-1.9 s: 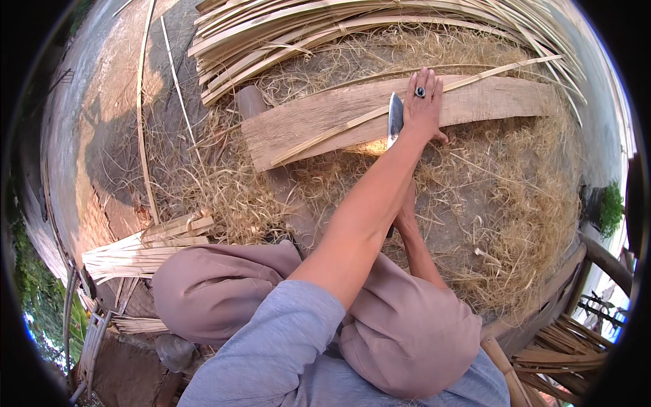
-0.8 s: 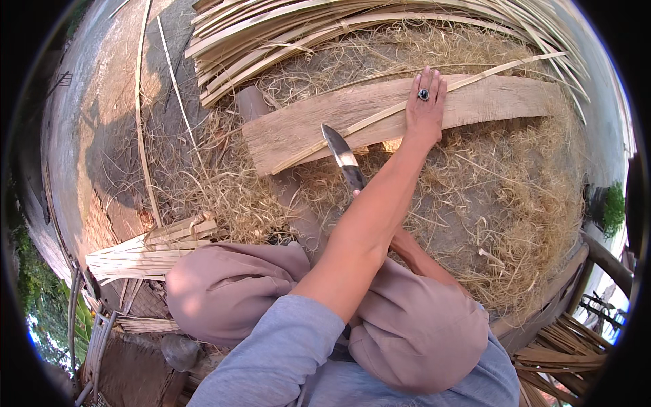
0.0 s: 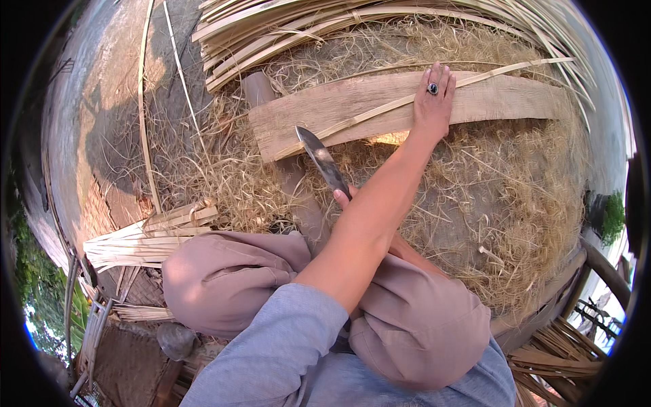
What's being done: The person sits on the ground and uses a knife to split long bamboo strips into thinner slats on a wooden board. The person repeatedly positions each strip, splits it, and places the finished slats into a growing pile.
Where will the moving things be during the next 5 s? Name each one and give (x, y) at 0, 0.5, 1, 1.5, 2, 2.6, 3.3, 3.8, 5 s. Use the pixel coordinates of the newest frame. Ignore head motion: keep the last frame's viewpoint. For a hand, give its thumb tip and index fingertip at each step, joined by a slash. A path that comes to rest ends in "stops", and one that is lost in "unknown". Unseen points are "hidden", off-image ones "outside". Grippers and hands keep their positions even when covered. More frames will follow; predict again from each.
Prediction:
large knife with black handle: (330, 171) (317, 181) (369, 145) (373, 141) (309, 174) (374, 122) (348, 150) (349, 149) (376, 183)
long thin bamboo strip: (401, 102) (407, 103) (395, 100) (394, 101) (395, 99) (391, 97) (391, 99) (392, 99) (440, 93)
left hand: (443, 115)/(451, 77) (446, 121)/(456, 78) (436, 93)/(429, 82) (439, 94)/(435, 95) (438, 92)/(435, 93) (440, 83)/(439, 81) (443, 84)/(441, 88) (443, 85)/(440, 91) (441, 90)/(438, 76)
right hand: (346, 188)/(355, 201) (336, 213)/(336, 209) (375, 188)/(370, 189) (371, 178)/(371, 178) (321, 192)/(329, 194) (363, 180)/(363, 181) (348, 197)/(350, 181) (340, 196)/(343, 187) (381, 202)/(382, 202)

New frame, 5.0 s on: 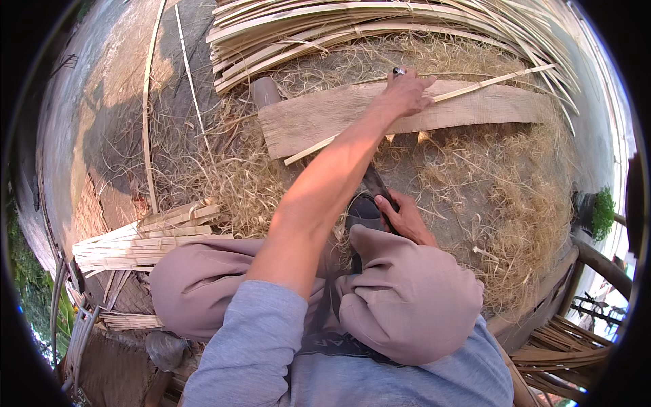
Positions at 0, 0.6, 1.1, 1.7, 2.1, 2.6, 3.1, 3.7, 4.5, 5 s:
large knife with black handle: (374, 183) (445, 124) (373, 160) (387, 144) (365, 168) (359, 159) (366, 170) (456, 139) (470, 133) (423, 128)
long thin bamboo strip: (432, 100) (423, 117) (417, 116) (422, 116) (414, 116) (420, 111) (411, 119) (411, 120) (394, 123) (396, 116)
left hand: (433, 96)/(430, 85) (313, 170)/(310, 165) (326, 157)/(320, 171) (312, 158)/(306, 173) (290, 164)/(286, 177) (296, 168)/(283, 185) (269, 186)/(258, 194) (269, 191)/(258, 194) (253, 186)/(245, 198) (284, 176)/(271, 187)
right hand: (380, 200)/(381, 202) (438, 152)/(449, 158) (376, 189)/(387, 193) (398, 167)/(407, 178) (395, 177)/(409, 182) (391, 171)/(406, 178) (395, 181)/(409, 188) (451, 149)/(451, 169) (460, 139)/(460, 159) (415, 150)/(423, 167)

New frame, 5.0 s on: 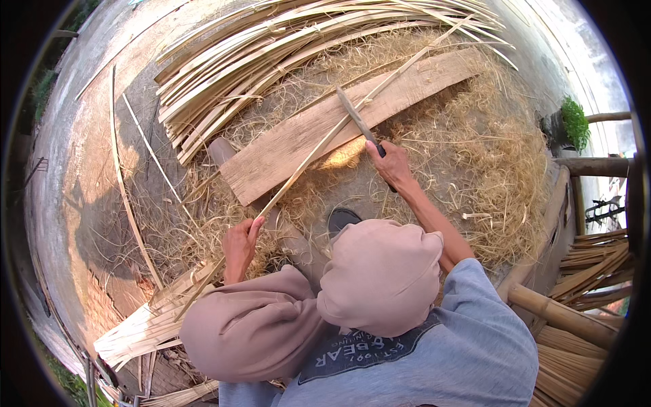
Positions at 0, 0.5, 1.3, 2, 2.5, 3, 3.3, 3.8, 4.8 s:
large knife with black handle: (364, 130) (350, 140) (392, 123) (364, 136) (351, 136) (366, 126) (354, 154) (369, 124) (420, 109)
long thin bamboo strip: (336, 130) (331, 137) (331, 146) (325, 141) (324, 143) (324, 144) (323, 147) (317, 155) (314, 167)
left hand: (260, 220)/(253, 235) (256, 231)/(252, 222) (232, 257)/(230, 257) (244, 256)/(241, 265) (260, 229)/(256, 241) (265, 229)/(261, 226) (261, 226)/(258, 219) (234, 259)/(232, 251) (235, 269)/(230, 272)
right hand: (364, 153)/(380, 164) (357, 161)/(371, 172) (391, 137)/(401, 154) (369, 162)/(385, 171) (357, 155)/(372, 166) (370, 138)/(384, 154) (358, 176)/(374, 181) (383, 144)/(398, 154) (410, 120)/(417, 138)

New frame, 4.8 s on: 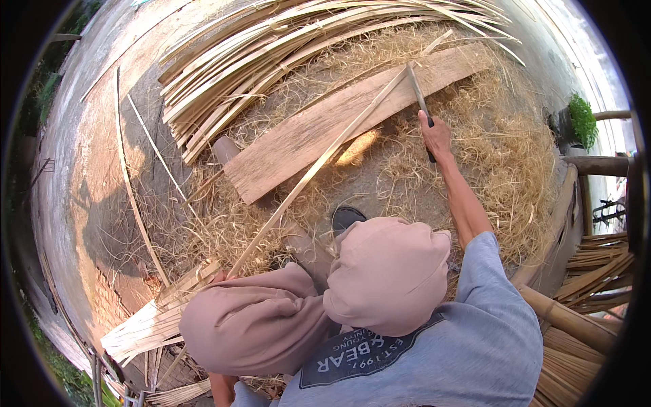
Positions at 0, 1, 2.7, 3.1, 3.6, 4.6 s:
large knife with black handle: (422, 106) (353, 142) (311, 209) (323, 200) (330, 162) (401, 106)
long thin bamboo strip: (317, 166) (325, 140) (324, 144) (323, 147) (313, 156) (302, 176)
left hand: (239, 268)/(235, 271) (246, 260)/(238, 254) (260, 238)/(254, 244) (254, 244)/(252, 250) (272, 215)/(271, 229) (243, 260)/(242, 253)
right hand: (412, 117)/(420, 135) (372, 153)/(387, 164) (353, 164)/(371, 173) (350, 187)/(367, 185) (345, 173)/(362, 181) (400, 111)/(413, 132)

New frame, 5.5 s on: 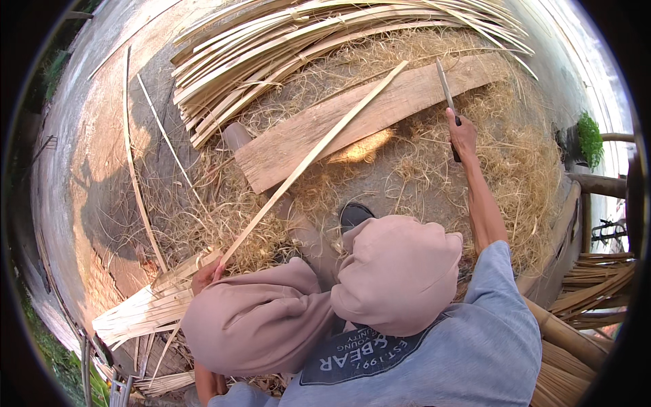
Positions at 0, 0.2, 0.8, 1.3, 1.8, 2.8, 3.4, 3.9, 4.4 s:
large knife with black handle: (450, 104) (383, 117) (376, 123) (335, 167) (402, 122) (334, 161) (378, 117) (445, 100) (384, 124)
long thin bamboo strip: (284, 187) (289, 176) (287, 179) (283, 188) (282, 192) (296, 176) (293, 173) (279, 189) (279, 194)
left hand: (224, 260)/(223, 253) (256, 231)/(248, 215) (250, 223)/(250, 216) (250, 233)/(243, 242) (243, 237)/(238, 249) (261, 217)/(254, 226) (257, 219)/(250, 230) (240, 241)/(233, 251) (236, 249)/(230, 257)
right hand: (436, 111)/(444, 132) (386, 134)/(400, 149) (382, 145)/(399, 157) (359, 171)/(378, 176) (398, 142)/(411, 158) (353, 172)/(371, 180) (389, 131)/(407, 145) (434, 105)/(441, 129) (403, 129)/(422, 144)

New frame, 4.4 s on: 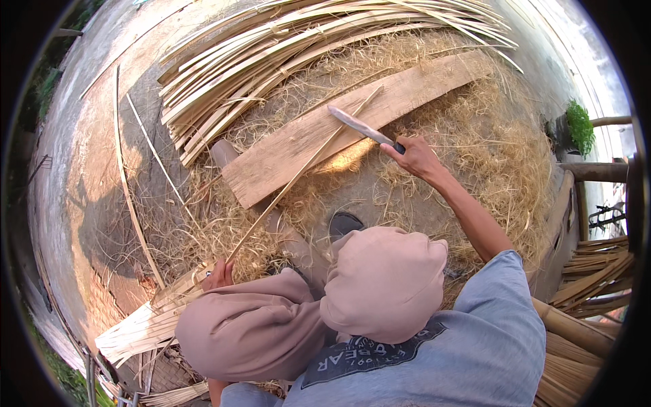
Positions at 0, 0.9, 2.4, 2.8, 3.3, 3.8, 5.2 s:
large knife with black handle: (369, 132) (348, 152) (318, 184) (395, 100) (408, 104) (406, 101) (385, 118)
long thin bamboo strip: (270, 209) (277, 203) (278, 210) (280, 207) (282, 199) (277, 202) (274, 206)
left hand: (231, 264)/(226, 272) (247, 249)/(243, 240) (257, 247)/(255, 241) (256, 242)/(258, 241) (252, 237)/(254, 243) (253, 242)/(252, 245) (237, 257)/(238, 274)
right hand: (389, 137)/(409, 150) (371, 153)/(389, 164) (341, 190)/(358, 190) (395, 111)/(404, 133) (389, 119)/(403, 137) (396, 116)/(410, 135) (382, 133)/(397, 149)

